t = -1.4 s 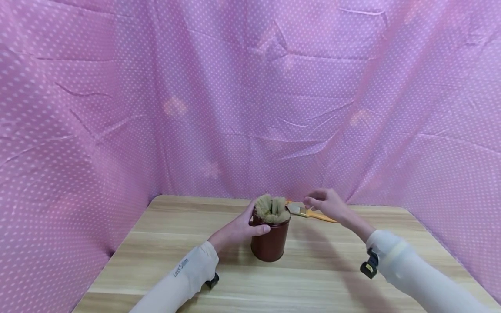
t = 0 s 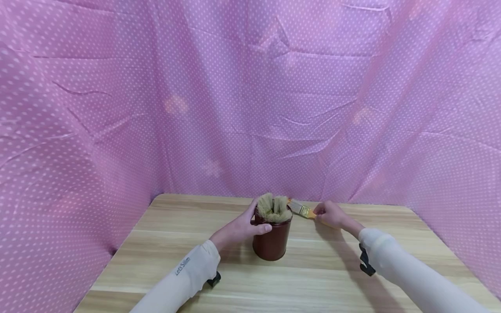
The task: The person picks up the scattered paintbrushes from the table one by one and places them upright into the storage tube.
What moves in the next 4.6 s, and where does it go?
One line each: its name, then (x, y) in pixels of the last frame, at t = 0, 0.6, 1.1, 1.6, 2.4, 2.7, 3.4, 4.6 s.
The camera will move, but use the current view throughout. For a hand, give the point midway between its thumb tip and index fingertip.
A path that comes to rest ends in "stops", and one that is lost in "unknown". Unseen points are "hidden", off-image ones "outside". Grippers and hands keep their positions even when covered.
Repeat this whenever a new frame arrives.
wide paintbrush with orange handle: (310, 213) (309, 184) (294, 175) (255, 198) (259, 190) (269, 201) hidden hidden
narrow paintbrush with orange handle: (289, 202) (289, 202) (289, 202) (289, 202) (289, 202) (289, 202) (289, 202) (279, 211)
dark brown storage tube: (271, 236) (271, 235) (271, 235) (271, 236) (271, 235) (270, 235) (271, 236) (228, 226)
left hand: (266, 209) (265, 209) (266, 209) (265, 209) (263, 207) (264, 208) (265, 209) (218, 202)
right hand: (312, 215) (306, 190) (288, 180) (276, 194) (251, 182) (267, 195) (281, 190) (280, 211)

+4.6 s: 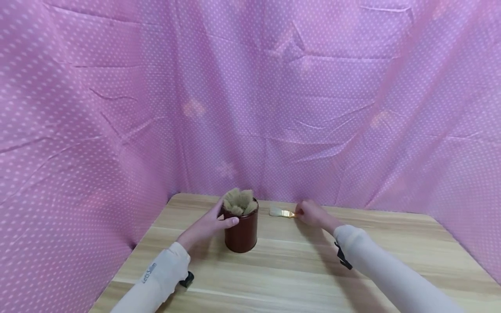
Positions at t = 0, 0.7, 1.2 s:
narrow paintbrush with orange handle: (292, 214) (273, 172) (252, 184)
right hand: (293, 214) (269, 182) (247, 189)

